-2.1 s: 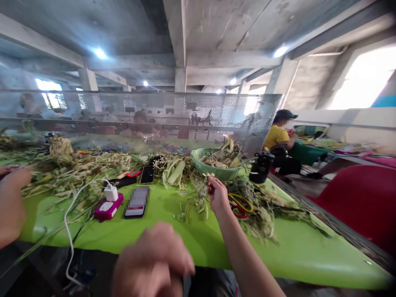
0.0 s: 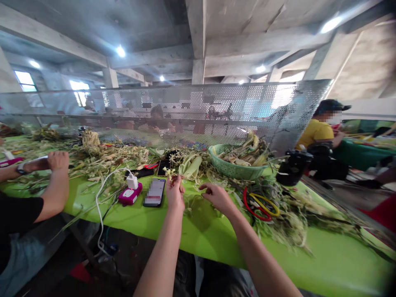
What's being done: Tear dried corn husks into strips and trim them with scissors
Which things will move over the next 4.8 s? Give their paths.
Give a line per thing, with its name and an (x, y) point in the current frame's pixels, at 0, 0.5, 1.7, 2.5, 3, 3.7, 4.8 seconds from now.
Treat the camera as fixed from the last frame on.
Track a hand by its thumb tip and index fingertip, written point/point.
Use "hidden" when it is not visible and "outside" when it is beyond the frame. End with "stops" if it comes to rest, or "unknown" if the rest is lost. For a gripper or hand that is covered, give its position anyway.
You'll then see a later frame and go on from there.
small bunch of pale husk strips: (171, 174) (174, 174) (185, 180) (184, 177) (182, 177) (189, 179) (183, 177)
left hand: (181, 176)/(179, 178) (182, 176)/(180, 179) (192, 180)/(188, 177) (189, 179)/(186, 178) (188, 179)/(186, 179) (195, 182)/(193, 181) (190, 179)/(188, 181)
right hand: (203, 195)/(199, 191) (222, 184)/(224, 191) (193, 195)/(193, 200) (195, 187)/(194, 186) (198, 187)/(201, 195) (199, 188)/(199, 188) (195, 189)/(195, 188)

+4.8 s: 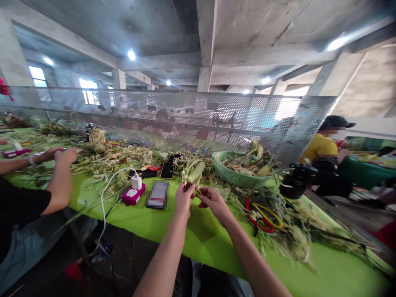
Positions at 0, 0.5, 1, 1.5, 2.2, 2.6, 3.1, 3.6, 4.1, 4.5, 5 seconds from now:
small bunch of pale husk strips: (188, 181) (181, 181) (194, 185) (189, 181) (184, 161) hidden hidden hidden hidden hidden hidden
long dried corn husk: hidden hidden hidden hidden hidden hidden (247, 166) (254, 152) (209, 166) (217, 170) (221, 182)
left hand: (195, 184)/(192, 185) (189, 182)/(186, 185) (199, 186)/(196, 186) (196, 184)/(194, 185) (192, 165)/(188, 167) (196, 141)/(195, 144) (211, 163)/(211, 164) (212, 170)/(213, 170) (213, 175)/(214, 176) (216, 181)/(216, 185) (217, 187)/(215, 191)
right hand: (200, 194)/(199, 193) (201, 193)/(204, 198) (206, 192)/(204, 188) (202, 193)/(201, 190) (229, 183)/(225, 190) (224, 186)/(221, 190) (252, 167)/(253, 167) (264, 161)/(262, 160) (215, 184)/(215, 180) (216, 167)/(218, 172) (259, 160)/(259, 161)

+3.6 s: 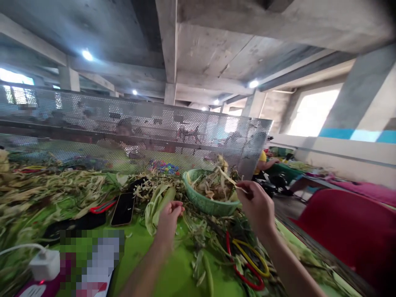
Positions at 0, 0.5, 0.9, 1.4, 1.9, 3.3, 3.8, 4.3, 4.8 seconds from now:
long dried corn husk: (228, 178) (179, 201) (189, 205) (195, 223) (176, 205) (183, 207) (184, 206) (186, 206) (156, 193)
left hand: (183, 206)/(184, 205) (185, 215)/(186, 216) (189, 225)/(189, 230) (191, 235)/(188, 239) (184, 217)/(181, 219) (186, 223)/(185, 223) (182, 225)/(183, 228) (189, 221)/(190, 225) (153, 193)/(153, 200)
right hand: (239, 190)/(237, 188) (189, 232)/(188, 225) (188, 203)/(190, 207) (233, 186)/(231, 187) (200, 209)/(202, 206) (189, 225)/(189, 229) (190, 228)/(193, 232) (191, 219)/(192, 221) (201, 208)/(203, 213)

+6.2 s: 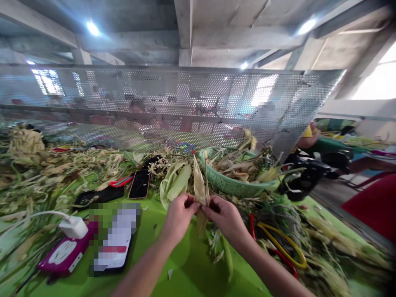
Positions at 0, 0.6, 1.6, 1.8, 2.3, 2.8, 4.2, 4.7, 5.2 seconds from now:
long dried corn husk: (200, 187) (199, 189) (207, 185) (193, 188) (182, 185) (183, 185) (183, 182) stops
broad dried corn husk: hidden hidden hidden hidden (243, 170) (234, 166) (203, 176) (200, 183) (197, 183)
left hand: (199, 203)/(198, 203) (207, 207)/(207, 210) (206, 198)/(209, 199) (203, 199)/(205, 197) (196, 194)/(196, 200) (195, 194)/(197, 202) (201, 195)/(197, 196) (198, 192)/(195, 192) (198, 194)/(193, 191)
right hand: (202, 206)/(203, 209) (206, 208)/(207, 210) (206, 207)/(202, 205) (205, 216)/(198, 206) (255, 169)/(253, 169) (234, 164)/(228, 163) (199, 188)/(207, 183) (197, 190)/(202, 190) (196, 194)/(198, 191)

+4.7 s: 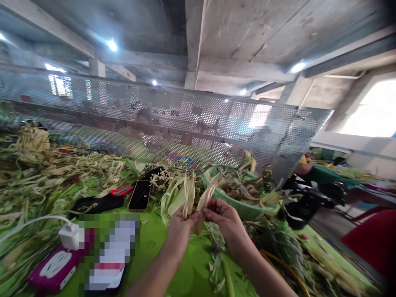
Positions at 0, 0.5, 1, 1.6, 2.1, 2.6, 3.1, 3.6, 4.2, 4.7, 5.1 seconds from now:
long dried corn husk: (189, 197) (190, 197) (186, 197) (190, 197) (191, 199) (194, 207) (202, 205) (113, 172) (36, 179) (172, 198) (190, 239)
broad dried corn husk: (205, 200) (202, 201) (201, 203) (201, 203) (202, 202) (203, 204) (207, 198) (110, 169) (33, 172) (169, 193) (191, 235)
left hand: (203, 210)/(199, 209) (203, 212)/(197, 209) (198, 208)/(197, 208) (197, 214)/(198, 211) (195, 214)/(197, 211) (194, 214)/(194, 213) (196, 219)/(201, 217) (151, 176)/(149, 184) (107, 171)/(107, 188) (193, 216)/(190, 223) (207, 248)/(210, 251)
right hand: (203, 208)/(206, 209) (201, 212)/(203, 210) (203, 207)/(206, 210) (199, 214)/(201, 215) (200, 213)/(200, 215) (201, 217)/(199, 217) (202, 216)/(201, 218) (216, 208)/(216, 211) (240, 203)/(239, 205) (221, 220)/(213, 216) (215, 236)/(214, 245)

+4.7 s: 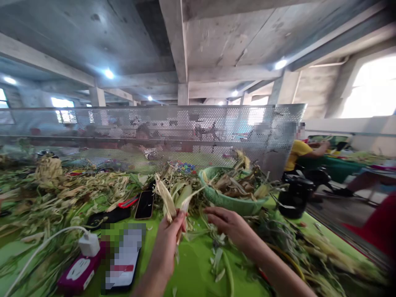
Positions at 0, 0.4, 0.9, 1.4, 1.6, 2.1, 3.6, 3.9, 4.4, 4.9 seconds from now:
long dried corn husk: (167, 200) (185, 233) (191, 238) (192, 237) (191, 242) (214, 253) (167, 223) (177, 223) stops
broad dried corn husk: (165, 196) (186, 229) (193, 235) (197, 232) (196, 236) (219, 244) (174, 229) (186, 234) (190, 241) (189, 236)
left hand: (185, 212)/(185, 220) (199, 237)/(204, 242) (207, 255)/(205, 260) (209, 264)/(197, 265) (207, 261)/(205, 258) (215, 267)/(216, 272) (181, 240)/(184, 237) (191, 247)/(188, 245) (192, 252)/(191, 245) (192, 249)/(188, 249)
right hand: (211, 214)/(205, 213) (205, 228)/(207, 236) (201, 239)/(204, 251) (196, 251)/(197, 255) (197, 259)/(193, 257) (216, 230)/(215, 249) (189, 257)/(193, 260) (191, 251)/(193, 247) (193, 254)/(193, 255) (193, 250)/(195, 251)

